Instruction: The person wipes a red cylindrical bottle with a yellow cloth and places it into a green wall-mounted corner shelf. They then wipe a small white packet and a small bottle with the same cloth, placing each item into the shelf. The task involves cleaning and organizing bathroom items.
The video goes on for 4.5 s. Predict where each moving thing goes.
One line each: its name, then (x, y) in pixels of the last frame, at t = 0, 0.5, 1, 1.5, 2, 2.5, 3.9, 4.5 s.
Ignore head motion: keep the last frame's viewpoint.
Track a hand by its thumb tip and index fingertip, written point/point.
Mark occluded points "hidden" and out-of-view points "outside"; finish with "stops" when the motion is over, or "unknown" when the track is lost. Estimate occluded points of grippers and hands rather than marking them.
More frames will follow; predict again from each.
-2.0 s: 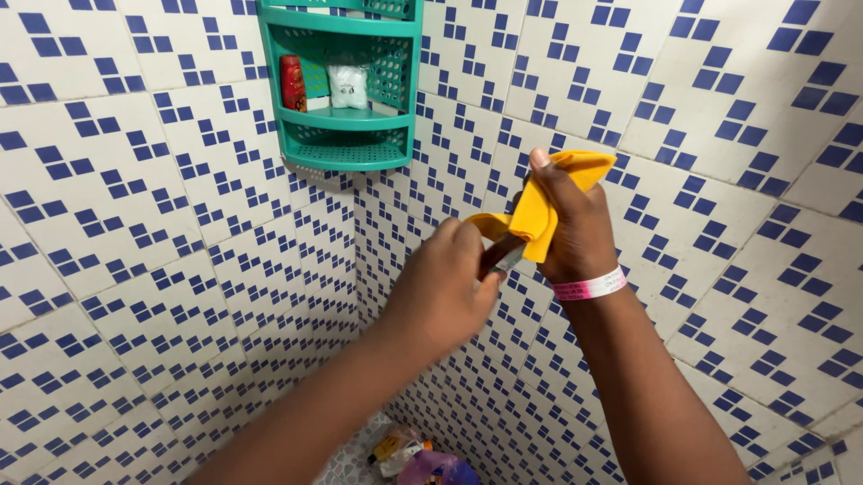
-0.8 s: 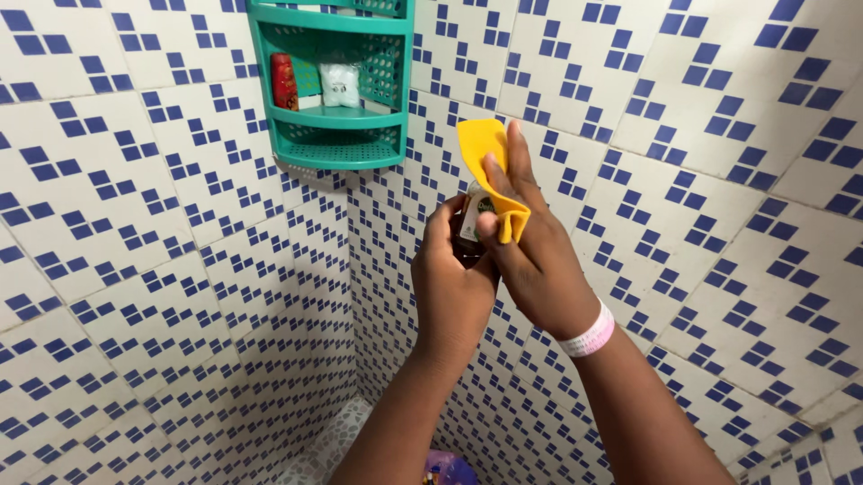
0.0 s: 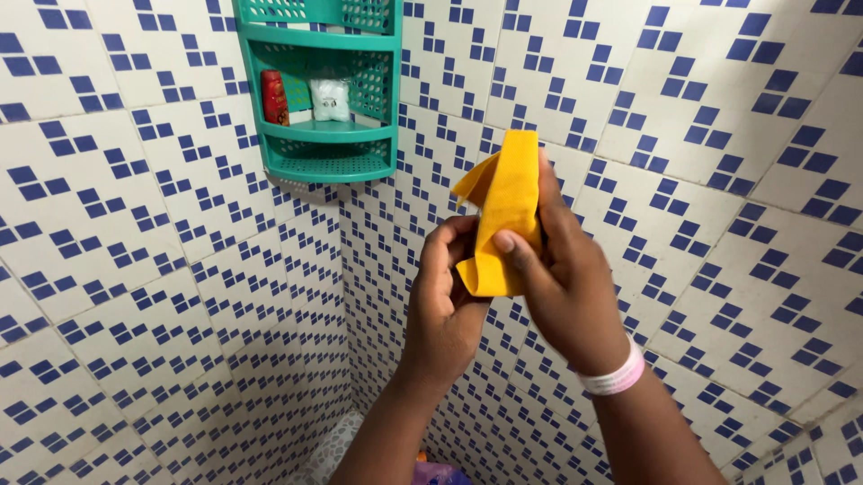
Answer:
yellow cloth: (504, 212) (507, 254) (505, 272) (514, 277) (537, 203) (519, 219) (525, 233) (559, 228)
small Dettol bottle with white cap: (477, 228) (485, 225) (529, 225) (534, 225) hidden hidden hidden (513, 287)
left hand: (493, 277)/(474, 222) (487, 265)/(469, 216) (474, 276)/(494, 239) (516, 296)/(487, 273) (528, 255)/(503, 230) (505, 240)/(500, 227) (520, 288)/(482, 250) (525, 299)/(516, 272)
right hand: (502, 242)/(538, 165) (504, 247)/(498, 219) (521, 237)/(499, 208) (513, 234)/(506, 214) (535, 173)/(533, 156) (526, 171)/(533, 142) (539, 195)/(527, 175) (577, 162)/(567, 158)

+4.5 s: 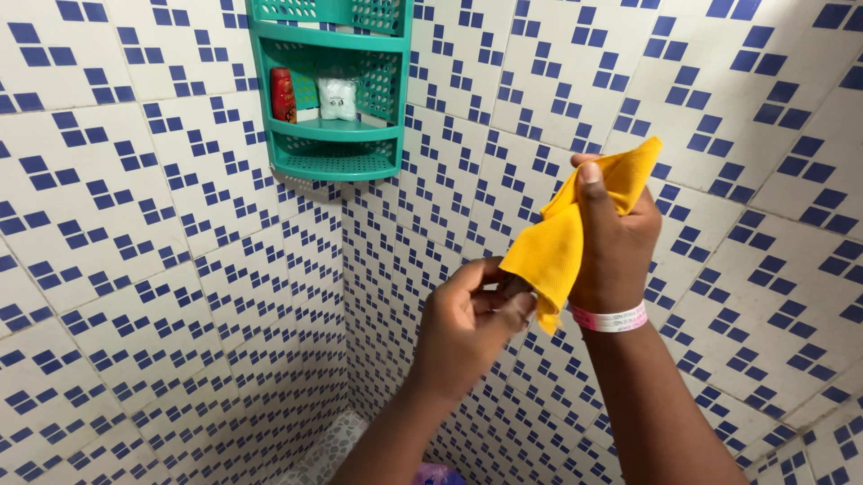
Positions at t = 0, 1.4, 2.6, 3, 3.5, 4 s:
yellow cloth: (566, 232) (518, 275) (510, 283) (520, 277) (511, 278) (498, 273)
small Dettol bottle with white cap: (519, 290) (499, 245) (499, 236) (513, 242) (508, 249) (506, 253)
left hand: (530, 302)/(522, 274) (489, 285)/(470, 237) (491, 275)/(477, 247) (494, 305)/(495, 264) (490, 321)/(489, 279) (486, 316)/(485, 290)
right hand: (587, 167)/(576, 163) (497, 274)/(491, 260) (509, 267)/(496, 253) (525, 246)/(514, 235) (510, 248)/(504, 242) (501, 269)/(489, 273)

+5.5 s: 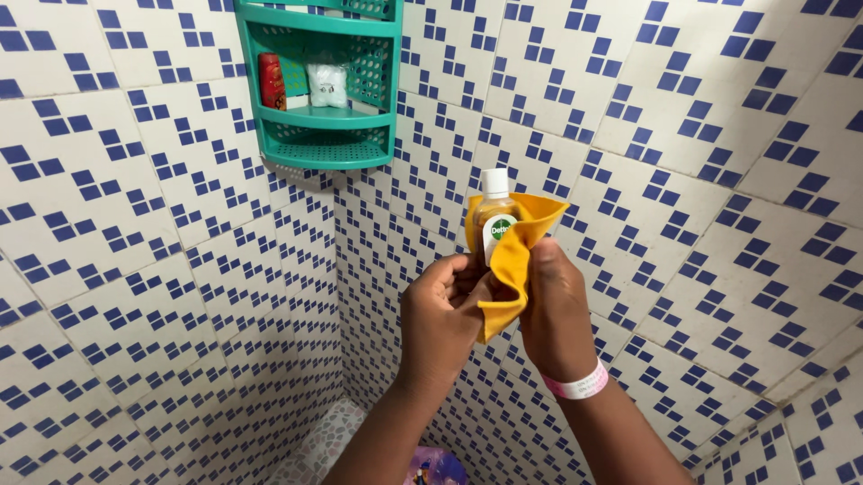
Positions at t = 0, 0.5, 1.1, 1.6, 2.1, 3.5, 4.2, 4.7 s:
yellow cloth: (514, 259) (506, 283) (506, 292) (519, 263) (525, 194) (517, 232) (521, 293) (514, 288)
small Dettol bottle with white cap: (495, 226) (493, 247) (497, 262) (511, 227) (527, 199) (523, 214) (500, 232) (502, 235)
left hand: (502, 280)/(490, 260) (490, 297)/(481, 278) (481, 309)/(478, 303) (499, 274)/(499, 277) (504, 240)/(491, 231) (495, 275)/(483, 244) (483, 266)/(471, 238) (488, 276)/(482, 271)
right hand: (552, 240)/(503, 232) (516, 264)/(510, 232) (531, 251)/(507, 244) (526, 236)/(519, 209) (512, 193)/(523, 172) (503, 232)/(514, 186) (525, 236)/(495, 195) (524, 233)/(492, 204)

